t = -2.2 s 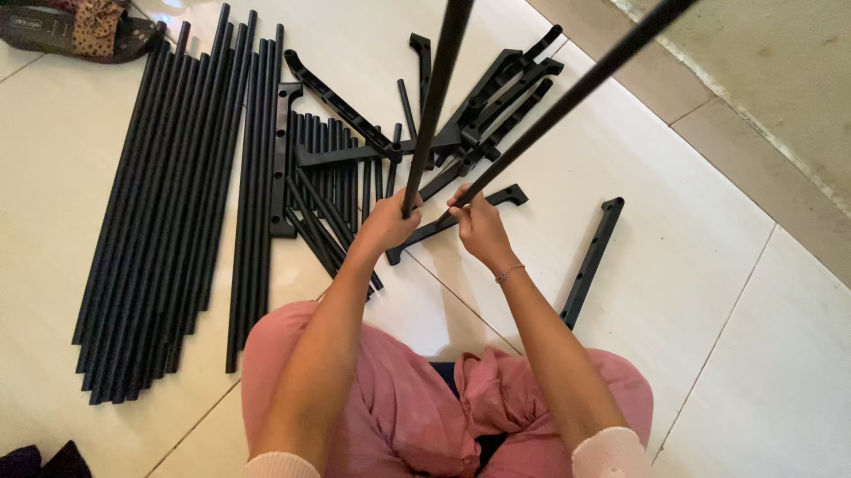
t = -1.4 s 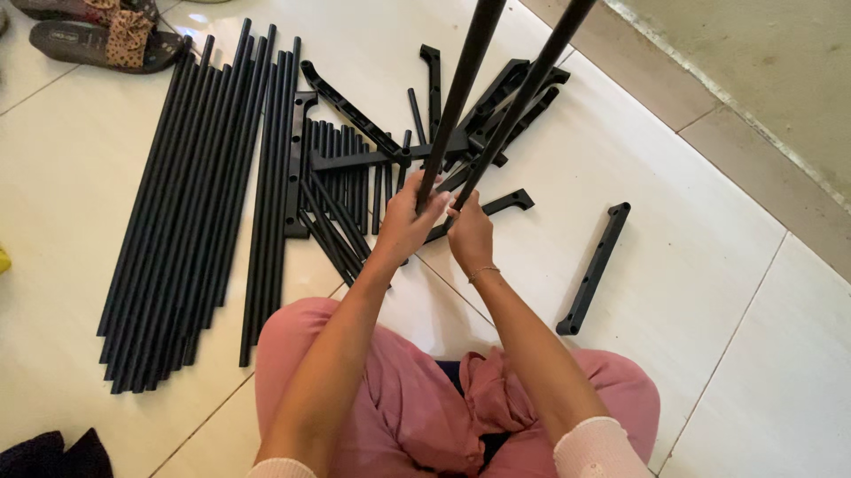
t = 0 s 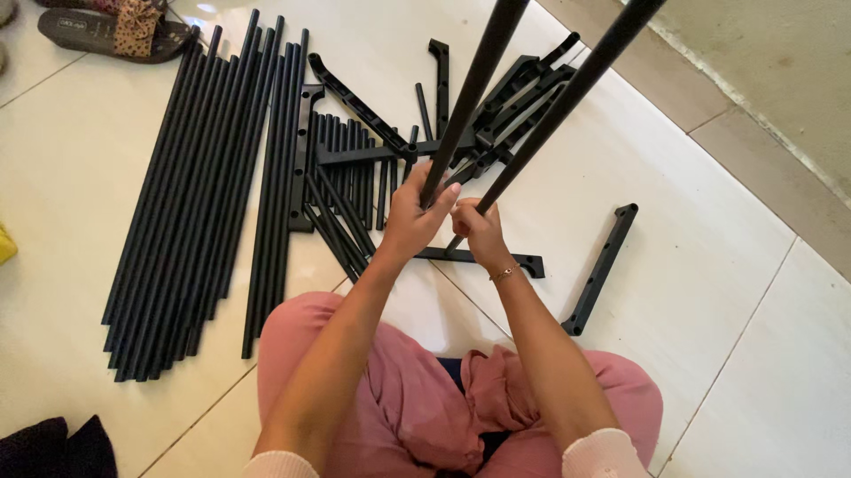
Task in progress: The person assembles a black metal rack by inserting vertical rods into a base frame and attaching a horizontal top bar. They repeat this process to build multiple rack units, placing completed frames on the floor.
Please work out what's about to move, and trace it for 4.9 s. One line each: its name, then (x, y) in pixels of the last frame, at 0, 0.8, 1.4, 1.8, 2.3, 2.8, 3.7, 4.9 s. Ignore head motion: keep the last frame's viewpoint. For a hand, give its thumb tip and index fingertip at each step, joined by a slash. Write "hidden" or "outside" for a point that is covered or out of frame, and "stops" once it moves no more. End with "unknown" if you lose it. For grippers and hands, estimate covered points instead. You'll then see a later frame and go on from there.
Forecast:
long black rod: (463, 117) (456, 136) stops
long black rod: (548, 126) (580, 135) (500, 194) (507, 186) (505, 180) (506, 153) (554, 148) (587, 162)
long black rod: (293, 173) (293, 173) (293, 173) (285, 168) (283, 161) (348, 204) (473, 313) (784, 337)
left hand: (454, 188)/(446, 176) (493, 227)/(506, 192) (520, 223)/(539, 188) (532, 222)/(567, 176) (535, 216)/(558, 183) (513, 213)/(522, 180) (499, 208)/(503, 183) (502, 213)/(504, 185)
right hand: (458, 209)/(471, 228) (452, 229)/(460, 217) (353, 278)/(350, 274) (300, 271)/(285, 271) (290, 240)/(285, 238) (403, 301)/(390, 294) (604, 339)/(582, 319) (638, 311)/(646, 312)

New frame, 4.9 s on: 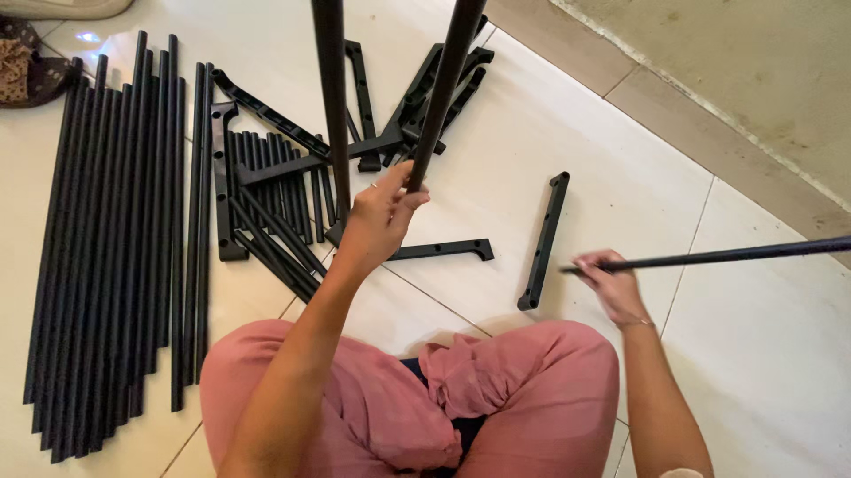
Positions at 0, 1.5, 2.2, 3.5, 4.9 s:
long black rod: (336, 119) (336, 119) (336, 119) (336, 119) (352, 156)
long black rod: (705, 258) (544, 118) (516, 126) (541, 70) (507, 122)
left hand: (424, 195)/(421, 168) (420, 201)/(396, 169) (512, 149)/(491, 189) (426, 189)/(366, 156) (391, 170)/(389, 162)
right hand: (583, 264)/(590, 264) (437, 243)/(437, 242) (425, 246)/(431, 231) (439, 235)/(440, 235) (244, 295)/(223, 299)

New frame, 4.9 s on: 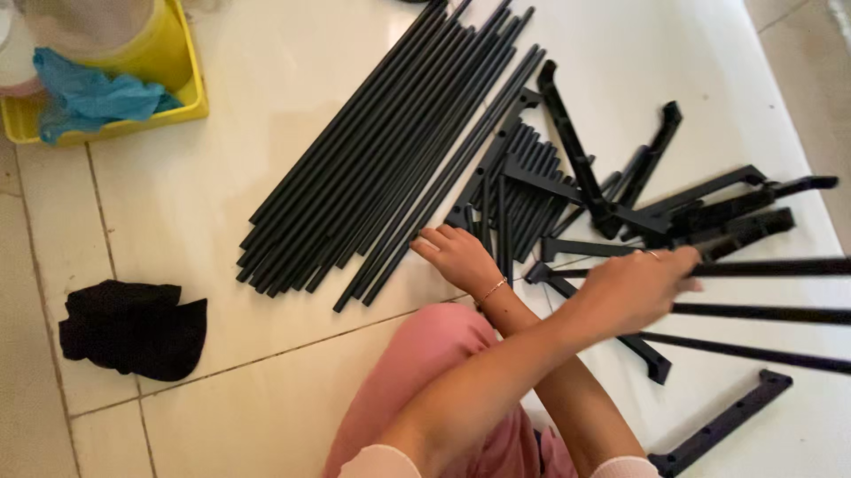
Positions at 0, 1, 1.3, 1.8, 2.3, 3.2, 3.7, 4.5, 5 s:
long black rod: (711, 270) (741, 263) (835, 250) (737, 239) (717, 227) (730, 200) (737, 197) (754, 172) (738, 174)
long black rod: (453, 178) (521, 178) (532, 245) (574, 386) (661, 431) outside outside outside outside
left hand: (688, 282)/(685, 269) (678, 279)/(671, 268) (685, 278)/(664, 261) (665, 268)/(649, 254) (656, 265)/(640, 258) (654, 261)/(636, 258) (657, 259)/(641, 258) (652, 254)/(635, 244) (637, 257)/(617, 255)
right hand: (434, 254)/(418, 245) (505, 256)/(515, 252) (542, 339)/(528, 321) outside/(647, 450) outside (701, 369)/(700, 366) (667, 350)/(671, 347) (661, 346)/(663, 345) outside

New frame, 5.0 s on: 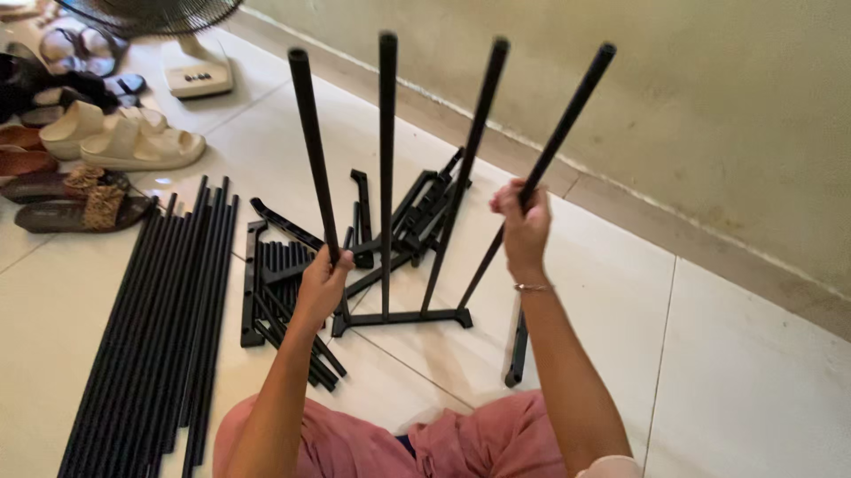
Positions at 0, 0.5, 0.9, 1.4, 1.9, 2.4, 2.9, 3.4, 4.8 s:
long black rod: (322, 186) (336, 209) (351, 219) (352, 218) (342, 209) (339, 209) (338, 197) (348, 196) (339, 223)
long black rod: (387, 179) (387, 179) (408, 208) (413, 212) (402, 192) (401, 195) (391, 192) (402, 191) (421, 195)
long black rod: (463, 179) (463, 179) (463, 179) (475, 220) (471, 197) (471, 184) stops
long black rod: (535, 179) (548, 204) (555, 225) (555, 205) stops
left hand: (349, 253)/(348, 260) (355, 118)/(318, 56) (449, 23)/(423, 43) (425, 43)/(405, 87) (424, 25)/(397, 69) outside/(348, 35) (352, 39)/(342, 79) (369, 89)/(356, 102) (368, 93)/(351, 76)
right hand: (505, 191)/(511, 187) (600, 63)/(645, 16) (555, 27)/(566, 48) outside/(431, 43) outside/(433, 20) outside/(412, 73) (419, 28)/(427, 84) (452, 43)/(457, 106) (420, 197)/(429, 157)

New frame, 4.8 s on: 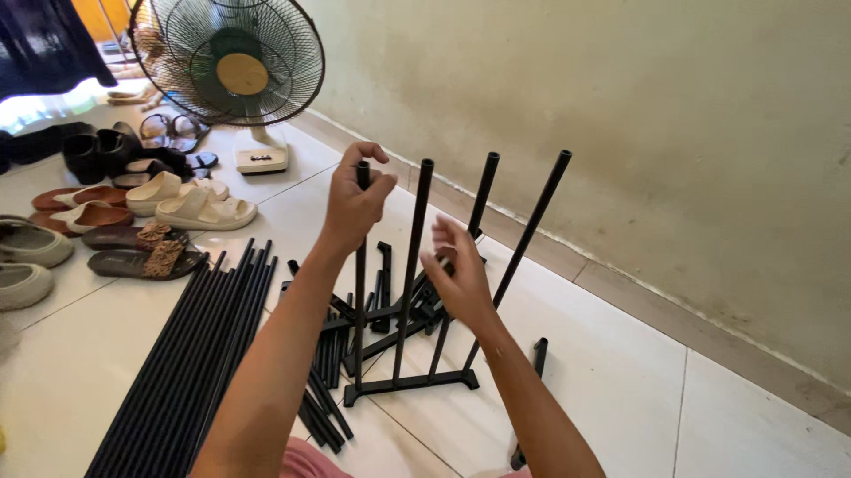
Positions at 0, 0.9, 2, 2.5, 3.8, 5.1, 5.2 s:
long black rod: (360, 272) (358, 256) (373, 244) (369, 245) (373, 250) (368, 261) (367, 259)
long black rod: (516, 260) (525, 252) (531, 247) stops
black plastic rack bracket: hidden hidden hidden hidden (478, 255) (626, 262) (643, 255)
left hand: (393, 176)/(382, 164) (378, 163)/(367, 158) (392, 157)/(376, 174) (389, 165)/(380, 164) (391, 160)/(374, 181) (393, 168)/(380, 165) (392, 165)/(380, 164)
right hand: (427, 256)/(437, 226) (524, 232)/(522, 224) (524, 237)/(518, 256) (463, 251)/(493, 234) (455, 256)/(453, 265) (618, 323)/(619, 310) (632, 319)/(642, 299)

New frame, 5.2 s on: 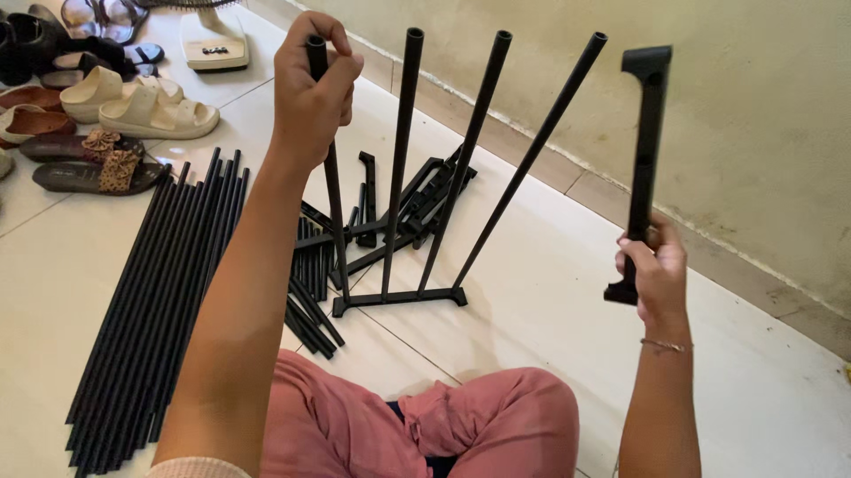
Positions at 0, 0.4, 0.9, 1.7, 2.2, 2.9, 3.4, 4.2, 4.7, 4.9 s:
long black rod: (332, 179) (333, 192) (334, 199) (334, 212) (338, 201) (340, 199) (329, 184) (328, 191) (327, 201) (329, 208)
black plastic rack bracket: (642, 175) (611, 196) (700, 94) (507, 6) (489, 22) (498, 33) (491, 31) (491, 40) (488, 48) (492, 53)
left hand: (357, 57)/(341, 53) (363, 64)/(347, 60) (379, 84)/(355, 64) (370, 81)/(309, 2) (304, 48)/(318, 2) (301, 32)/(325, 10) (290, 28)/outside (337, 63)/outside (336, 73)/(300, 9) (341, 76)/(309, 24)
right hand: (622, 244)/(635, 223) (606, 253)/(610, 237) (613, 130)/(630, 95) (430, 21)/(457, 7) (432, 29)/(447, 23) (427, 90)/(455, 80) (428, 65)/(435, 14) (427, 63)/(424, 13) (412, 75)/(431, 32) (416, 78)/(429, 30)

